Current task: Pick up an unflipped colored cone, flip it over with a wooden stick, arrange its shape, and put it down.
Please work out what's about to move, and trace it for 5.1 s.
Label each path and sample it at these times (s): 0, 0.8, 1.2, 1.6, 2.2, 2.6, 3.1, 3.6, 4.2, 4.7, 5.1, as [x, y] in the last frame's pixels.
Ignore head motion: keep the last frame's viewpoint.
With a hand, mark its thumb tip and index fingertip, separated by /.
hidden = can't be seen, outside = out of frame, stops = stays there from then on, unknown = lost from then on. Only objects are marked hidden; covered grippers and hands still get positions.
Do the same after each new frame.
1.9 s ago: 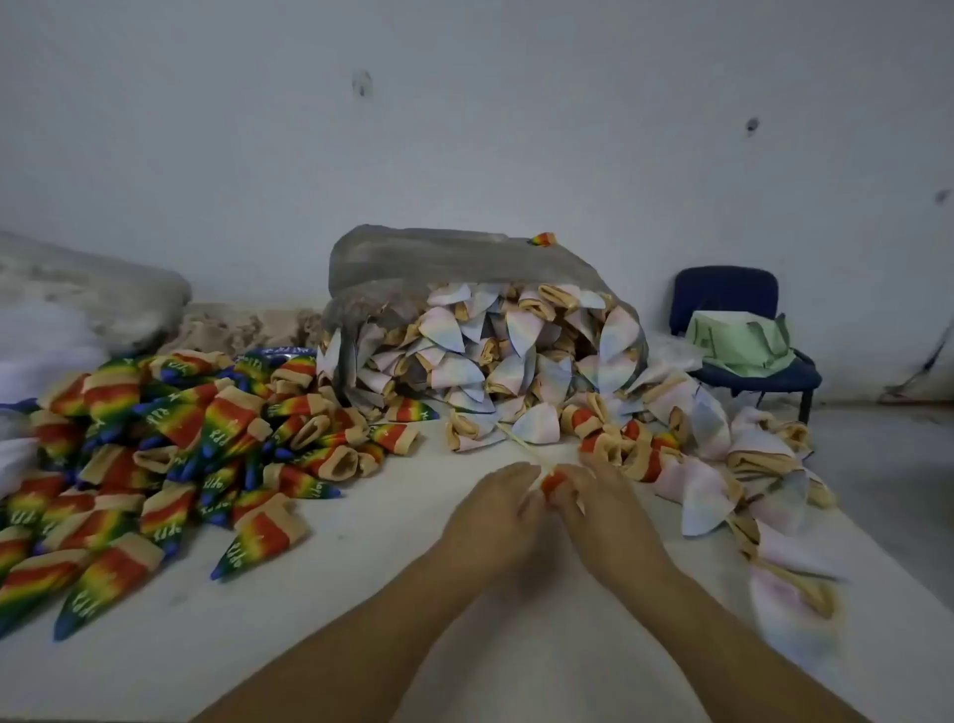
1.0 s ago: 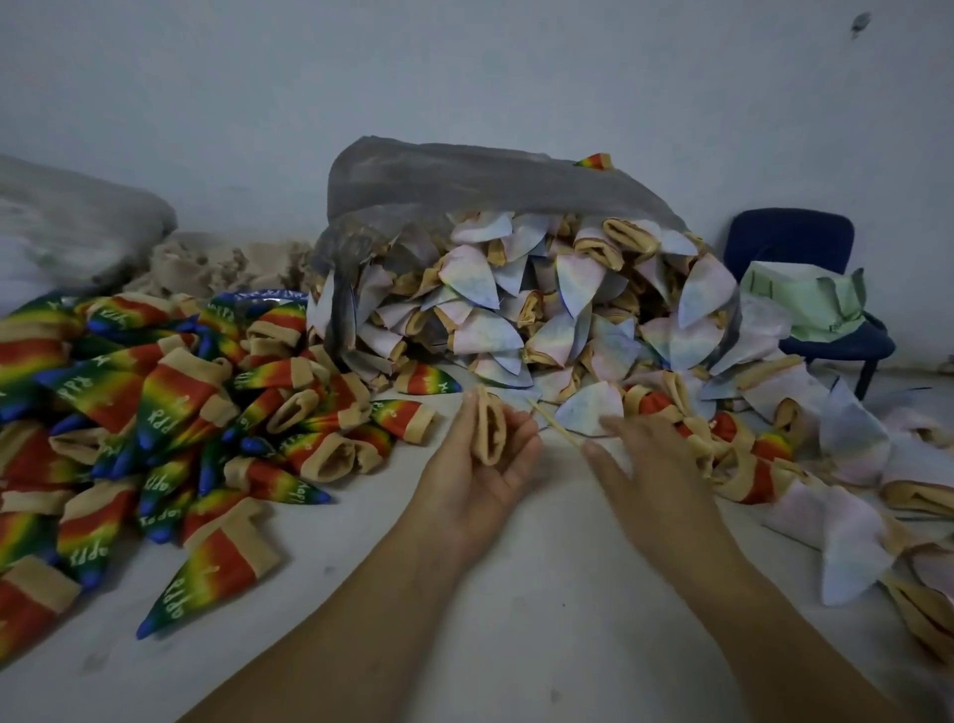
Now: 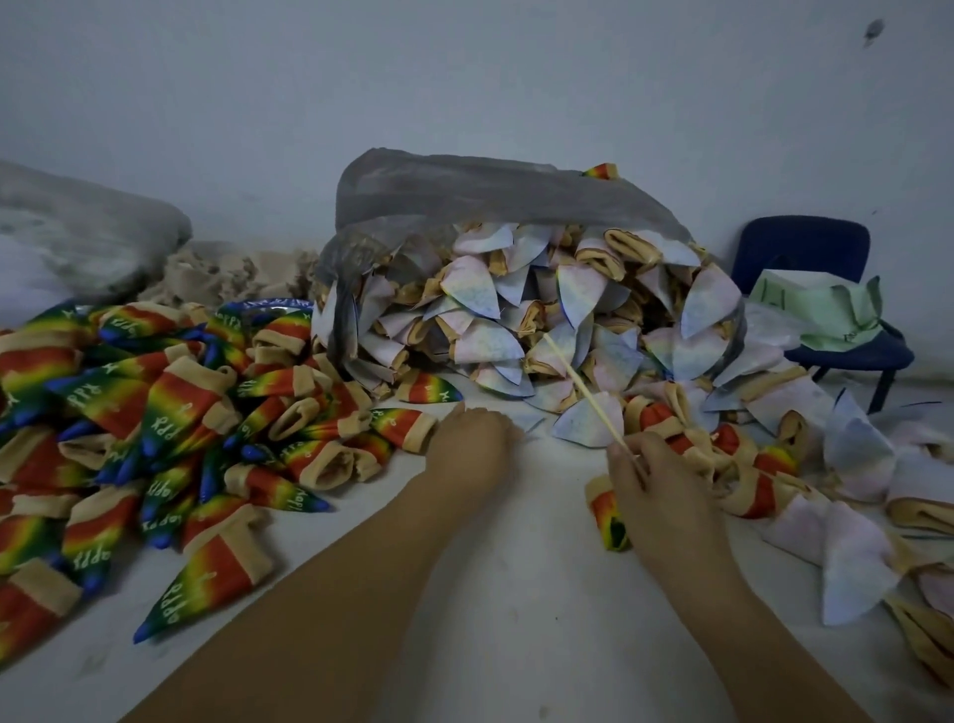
wooden stick: [590, 397] [616, 371] [584, 383] [585, 378] [645, 404] [645, 391] [616, 383] [638, 380] [620, 408] [570, 392] [617, 440]
rainbow fabric cone: [474, 413] [552, 465] [540, 462] [550, 464] [567, 471] [575, 480] [537, 437] [546, 442] [543, 470] [518, 500] [548, 473]
left hand: [509, 433]/[503, 443] [557, 418]/[563, 442] [535, 424]/[546, 437] [537, 434]/[542, 450] [555, 452]/[571, 453] [565, 447]/[590, 461] [525, 428]/[533, 424] [518, 434]/[537, 431] [536, 437]/[546, 436] [511, 424]/[523, 413] [611, 501]/[599, 414]
right hand: [613, 441]/[612, 459] [572, 428]/[561, 407] [551, 437]/[545, 445] [569, 434]/[563, 456] [600, 426]/[565, 443] [607, 414]/[573, 455] [560, 434]/[559, 429] [579, 440]/[569, 452] [570, 445]/[563, 467] [542, 454]/[539, 482] [570, 457]/[557, 477]

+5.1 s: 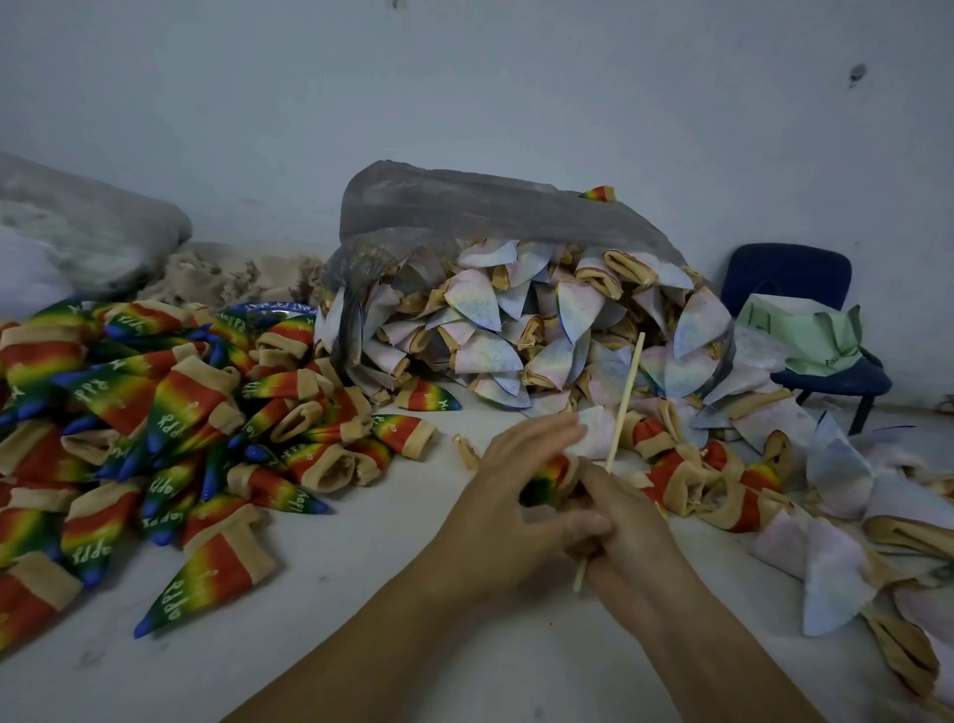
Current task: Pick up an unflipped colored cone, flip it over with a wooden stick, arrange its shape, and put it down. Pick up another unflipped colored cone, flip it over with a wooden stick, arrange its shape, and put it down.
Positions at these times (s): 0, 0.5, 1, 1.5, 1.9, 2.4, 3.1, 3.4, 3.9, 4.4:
wooden stick: [613, 452] [602, 459] [490, 472] [507, 486] [511, 488] [557, 471] [627, 465] [621, 467] [624, 472] [624, 458]
rainbow fabric cone: [549, 480] [543, 469] [427, 449] [459, 469] [460, 454] [509, 443] [583, 428] [581, 413] [569, 441] [563, 423]
left hand: [607, 509]/[597, 425] [586, 473]/[587, 445] [378, 389]/[438, 398] [466, 411]/[480, 422] [481, 410]/[469, 449] [510, 404]/[548, 456] [574, 401]/[595, 456] [580, 396]/[586, 456] [577, 389]/[594, 450] [557, 367]/[573, 432]
right hand: [567, 467]/[554, 485] [559, 462]/[558, 473] [541, 493]/[552, 528] [534, 491]/[555, 527] [525, 494]/[516, 523] [572, 480]/[569, 506] [651, 500]/[648, 519] [635, 479]/[605, 505] [657, 481]/[633, 479] [642, 467]/[617, 479]

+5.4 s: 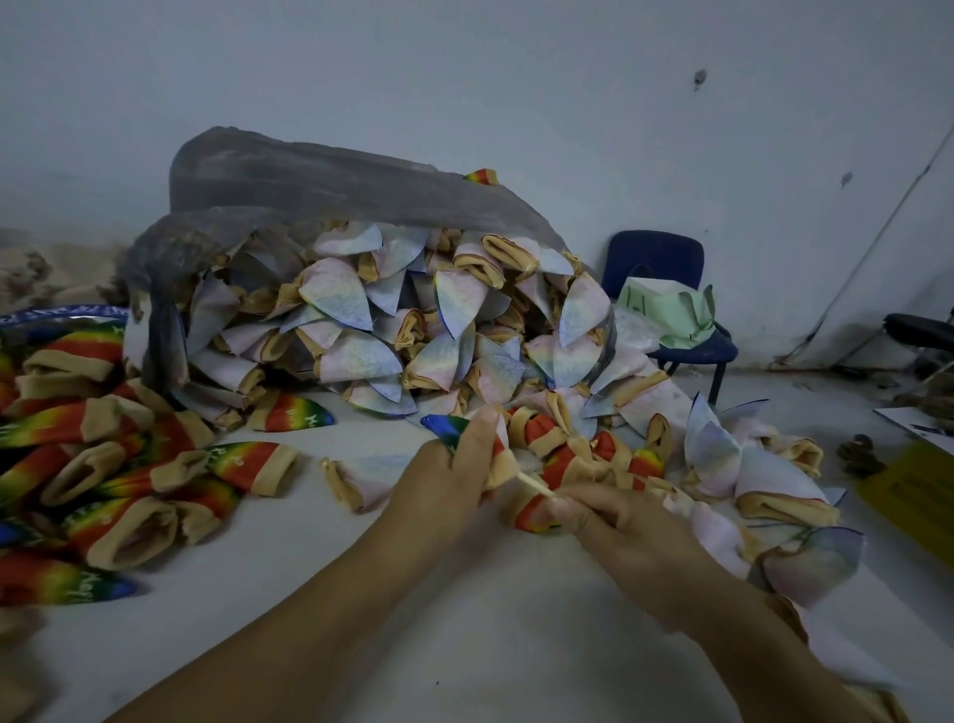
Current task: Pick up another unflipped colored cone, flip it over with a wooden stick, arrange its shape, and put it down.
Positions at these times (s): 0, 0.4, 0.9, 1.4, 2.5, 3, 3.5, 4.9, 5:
wooden stick: [537, 486] [534, 475] [545, 459] [527, 450] [567, 392] [535, 403] [541, 404] [502, 481] [505, 480]
rainbow fabric cone: [474, 447] [472, 443] [501, 406] [454, 406] [468, 438] [488, 460] [498, 463] [447, 434] [454, 437]
left hand: [478, 401]/[490, 474] [480, 393]/[492, 484] [497, 397]/[497, 441] [448, 371]/[479, 400] [452, 385]/[479, 428] [471, 399]/[495, 436] [513, 429]/[528, 444] [459, 400]/[492, 433] [468, 407]/[507, 437]
right hand: [552, 501]/[533, 522] [549, 484]/[543, 506] [568, 473]/[534, 508] [553, 477]/[543, 501] [560, 448]/[546, 479] [520, 462]/[509, 476] [520, 459]/[519, 474] [506, 486]/[500, 518] [511, 484]/[498, 512]

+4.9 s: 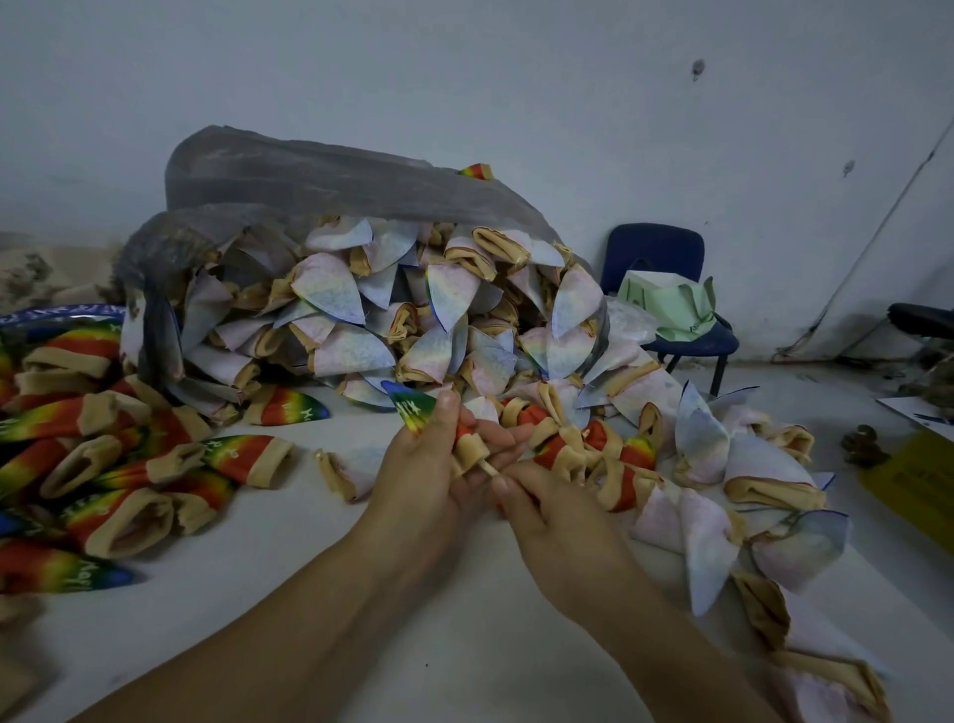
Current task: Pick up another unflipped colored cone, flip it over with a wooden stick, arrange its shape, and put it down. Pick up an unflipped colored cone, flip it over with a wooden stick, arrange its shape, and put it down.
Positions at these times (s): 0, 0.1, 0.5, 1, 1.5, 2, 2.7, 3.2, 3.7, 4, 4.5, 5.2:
wooden stick: [490, 470] [495, 469] [496, 431] [508, 414] [453, 436] [450, 391] [482, 373] [511, 370] [445, 390] [453, 393] [414, 423] [516, 448]
rainbow fabric cone: [440, 426] [446, 429] [386, 380] [237, 424] stops
rainbow fabric cone: [347, 473] [347, 473] [369, 460] [387, 450] [466, 503] [438, 484] [454, 486] [460, 483] [411, 463] [419, 464] [401, 475] [414, 475]
left hand: [449, 391]/[481, 423] [457, 397]/[496, 427] [390, 355]/[423, 392] [407, 451]/[404, 459] [477, 451]/[493, 462] [440, 460]/[447, 436] [444, 454]/[471, 462] [453, 466]/[474, 457] [393, 438]/[428, 432] [404, 441]/[433, 433] [396, 441]/[426, 447] [395, 445]/[431, 465]
right hand: [494, 475]/[489, 506] [500, 473]/[488, 501] [537, 460]/[535, 488] [551, 449]/[537, 470] [445, 506]/[440, 471] [449, 450]/[454, 490] [481, 426]/[481, 456] [484, 427]/[478, 466] [415, 469]/[440, 443] [441, 459]/[448, 457] [434, 467]/[425, 453] [458, 448]/[440, 456]

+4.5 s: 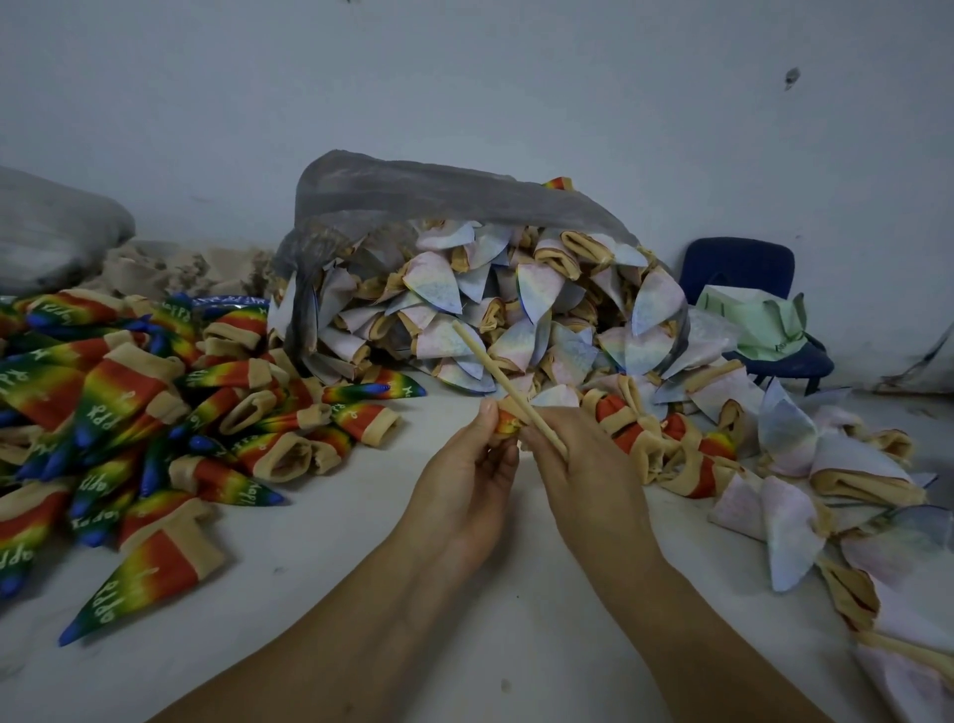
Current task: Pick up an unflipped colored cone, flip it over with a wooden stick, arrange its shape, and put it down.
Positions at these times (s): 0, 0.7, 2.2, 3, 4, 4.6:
wooden stick: [511, 391] [602, 418] [568, 377] [525, 390] [472, 461] [460, 462]
rainbow fabric cone: [508, 422] [517, 426] [525, 429] [454, 431] [427, 437] [405, 418]
left hand: [496, 404]/[522, 410] [492, 411]/[523, 430] [500, 422]/[508, 417] [455, 392]/[468, 399] [426, 378]/[434, 405] [439, 390]/[440, 414]
right hand: [528, 428]/[519, 418] [549, 416]/[533, 420] [552, 420]/[538, 428] [539, 424]/[530, 465] [488, 472]/[480, 463] [477, 475]/[483, 481]

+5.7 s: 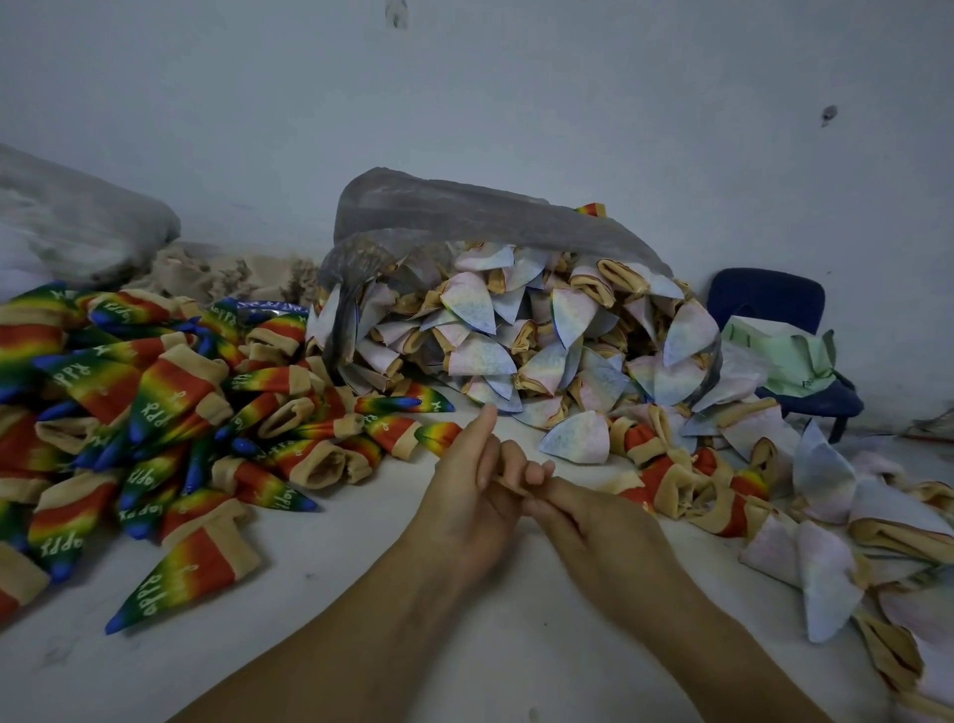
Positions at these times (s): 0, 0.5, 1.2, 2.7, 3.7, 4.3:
wooden stick: [511, 487] [508, 482] [530, 483] [551, 479] [551, 472] [524, 486]
rainbow fabric cone: [450, 444] [459, 441] [485, 436] [497, 443] [492, 440] [476, 446]
left hand: [500, 410]/[483, 482] [495, 416]/[519, 470] [526, 433]/[548, 480] [538, 467]/[562, 447] [493, 413]/[515, 490] [480, 424]/[506, 414]
right hand: [523, 500]/[508, 493] [521, 489]/[515, 509] [531, 485]/[511, 493] [555, 489]/[538, 502] [572, 481]/[557, 481] [534, 492]/[523, 509]

